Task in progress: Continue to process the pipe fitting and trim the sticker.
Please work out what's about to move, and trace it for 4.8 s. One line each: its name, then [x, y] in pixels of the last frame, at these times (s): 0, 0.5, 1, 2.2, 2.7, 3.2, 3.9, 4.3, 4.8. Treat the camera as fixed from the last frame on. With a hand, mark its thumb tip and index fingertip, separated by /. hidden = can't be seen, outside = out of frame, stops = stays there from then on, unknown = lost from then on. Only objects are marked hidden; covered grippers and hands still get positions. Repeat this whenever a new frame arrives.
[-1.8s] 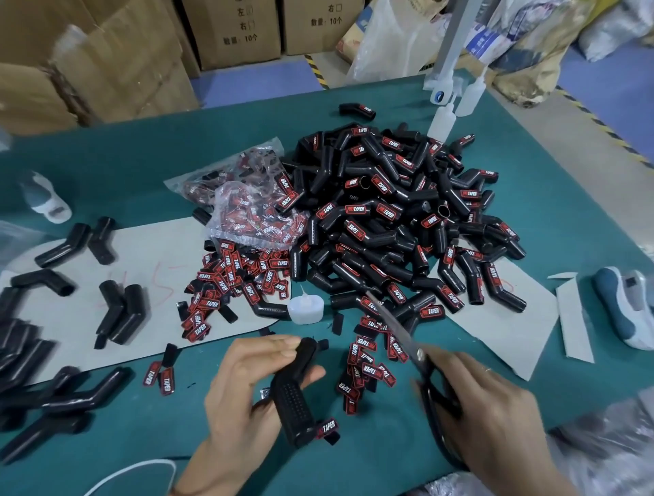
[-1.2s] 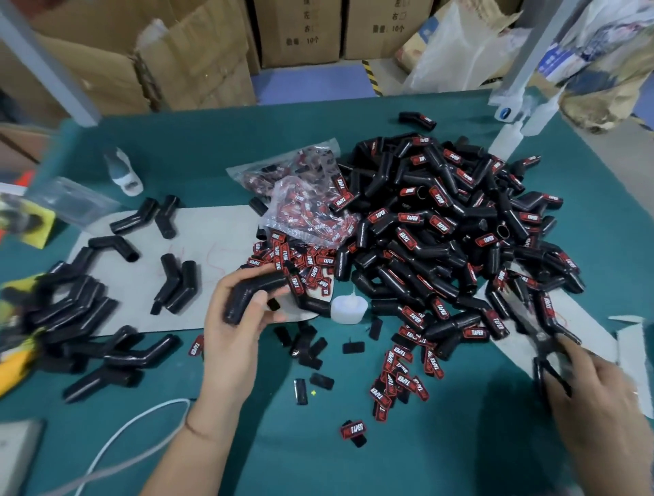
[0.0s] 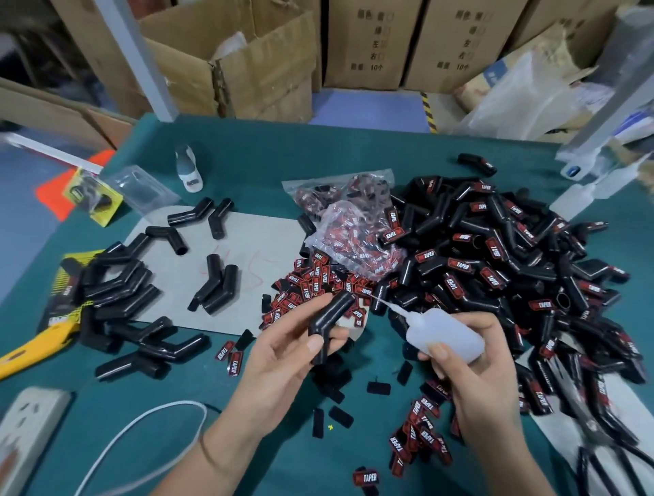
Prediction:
white squeeze glue bottle: [441, 333] [442, 342] [441, 346] [444, 349] stops

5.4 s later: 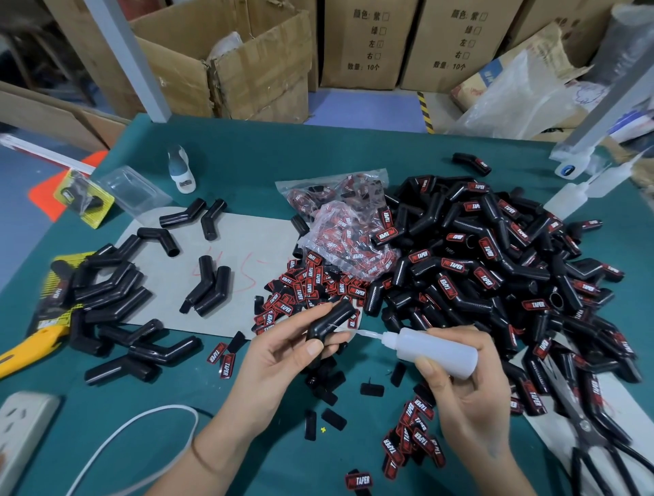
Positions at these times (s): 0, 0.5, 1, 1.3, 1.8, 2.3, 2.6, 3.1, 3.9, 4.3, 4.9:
white squeeze glue bottle: [434, 352] [432, 352] [437, 351] [438, 352] [440, 352] [447, 348] [449, 348] [451, 348] [450, 348] [445, 350] [437, 355]
right hand: [423, 355]/[436, 330] [422, 356]/[435, 331] [426, 353]/[439, 329] [426, 355]/[442, 331] [427, 353]/[444, 329] [435, 351]/[451, 325] [437, 350]/[452, 327] [437, 350]/[452, 327] [438, 351]/[454, 328] [433, 353]/[448, 329] [426, 357]/[441, 333]

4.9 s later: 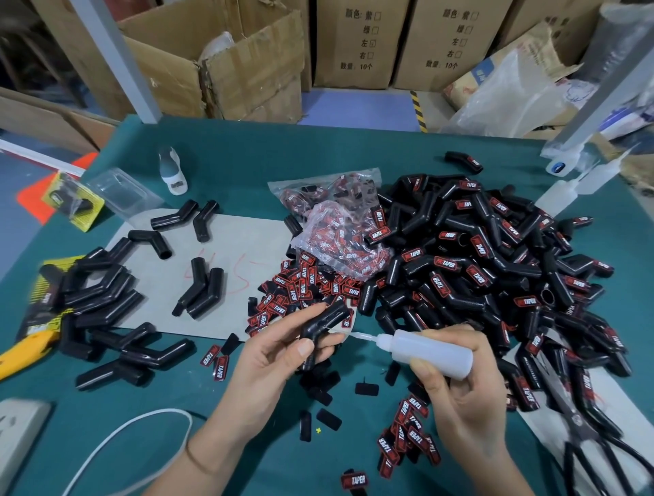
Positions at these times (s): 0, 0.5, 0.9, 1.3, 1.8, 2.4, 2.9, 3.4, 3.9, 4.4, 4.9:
white squeeze glue bottle: [429, 353] [429, 353] [431, 352] [430, 353] [434, 350] [432, 352] [437, 349] [439, 349] [442, 347] [444, 346] [449, 345]
right hand: [418, 355]/[433, 331] [416, 355]/[430, 332] [417, 356]/[432, 333] [417, 356]/[431, 332] [422, 352]/[435, 329] [422, 354]/[434, 330] [426, 351]/[440, 327] [426, 351]/[440, 326] [430, 350]/[444, 325] [434, 348]/[450, 326] [438, 346]/[454, 324]

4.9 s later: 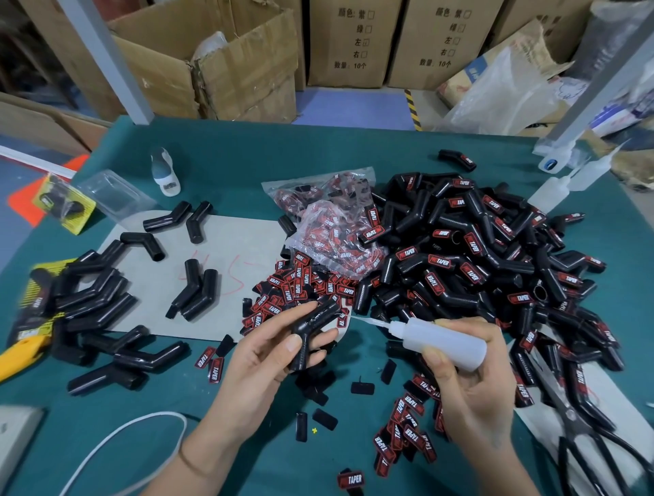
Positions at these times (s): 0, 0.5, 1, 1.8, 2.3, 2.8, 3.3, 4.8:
white squeeze glue bottle: [442, 343] [441, 343] [441, 343] [441, 344] [436, 344] [435, 345] [428, 348] [439, 343]
right hand: [431, 344]/[447, 321] [430, 345]/[447, 321] [428, 346]/[445, 322] [428, 348]/[444, 323] [423, 348]/[437, 324] [425, 346]/[439, 324] [418, 350]/[429, 327] [428, 346]/[442, 322]

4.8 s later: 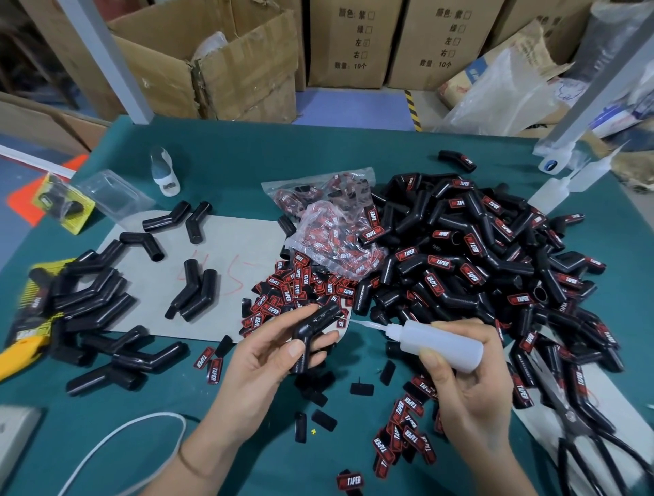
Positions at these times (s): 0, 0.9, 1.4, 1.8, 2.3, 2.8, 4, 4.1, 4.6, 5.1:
black angled pipe fitting: [310, 327] [311, 326] [312, 328] [306, 322] [279, 303] [282, 306] [263, 310] [264, 312] [286, 329] [292, 325]
white squeeze glue bottle: [438, 345] [428, 348] [435, 346] [446, 336] [356, 334] [362, 335] [352, 343] stops
red and black logo sticker: hidden hidden hidden hidden hidden hidden [299, 377] [302, 379] [342, 371] [333, 374]
left hand: [302, 335]/[311, 304] [305, 339]/[311, 304] [308, 342]/[313, 307] [300, 333]/[303, 300] [271, 311]/[274, 290] [279, 317]/[284, 298] [264, 312]/[249, 286] [266, 314]/[248, 285] [281, 330]/[270, 299] [287, 329]/[275, 282]
right hand: [428, 347]/[441, 324] [418, 349]/[431, 327] [424, 349]/[439, 325] [434, 342]/[457, 323] [349, 344]/[360, 325] [350, 342]/[367, 314] [300, 378]/[303, 369] [306, 377]/[307, 367] [347, 369]/[350, 348] [342, 365]/[335, 359]

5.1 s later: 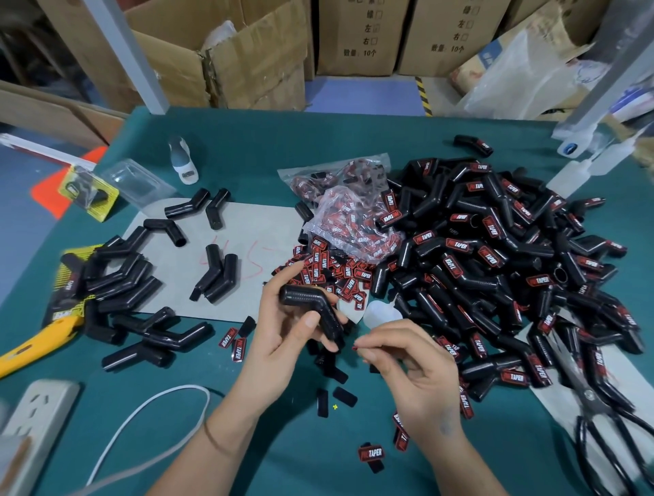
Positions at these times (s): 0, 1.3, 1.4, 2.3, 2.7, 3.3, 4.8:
black angled pipe fitting: [318, 303] [331, 313] [328, 309] [304, 304] [305, 308] stops
red and black logo sticker: [360, 348] [353, 338] [352, 335] [324, 325] [318, 331] stops
left hand: [312, 307]/[301, 262] [329, 323]/[319, 269] [327, 317]/[311, 263] [302, 313]/[297, 259] [305, 318]/[300, 265] [307, 322]/[306, 266] [308, 321]/[307, 266]
right hand: [368, 340]/[361, 333] [352, 340]/[360, 325] [351, 337]/[359, 323] [327, 321]/[337, 322] [322, 328]/[334, 325] stops

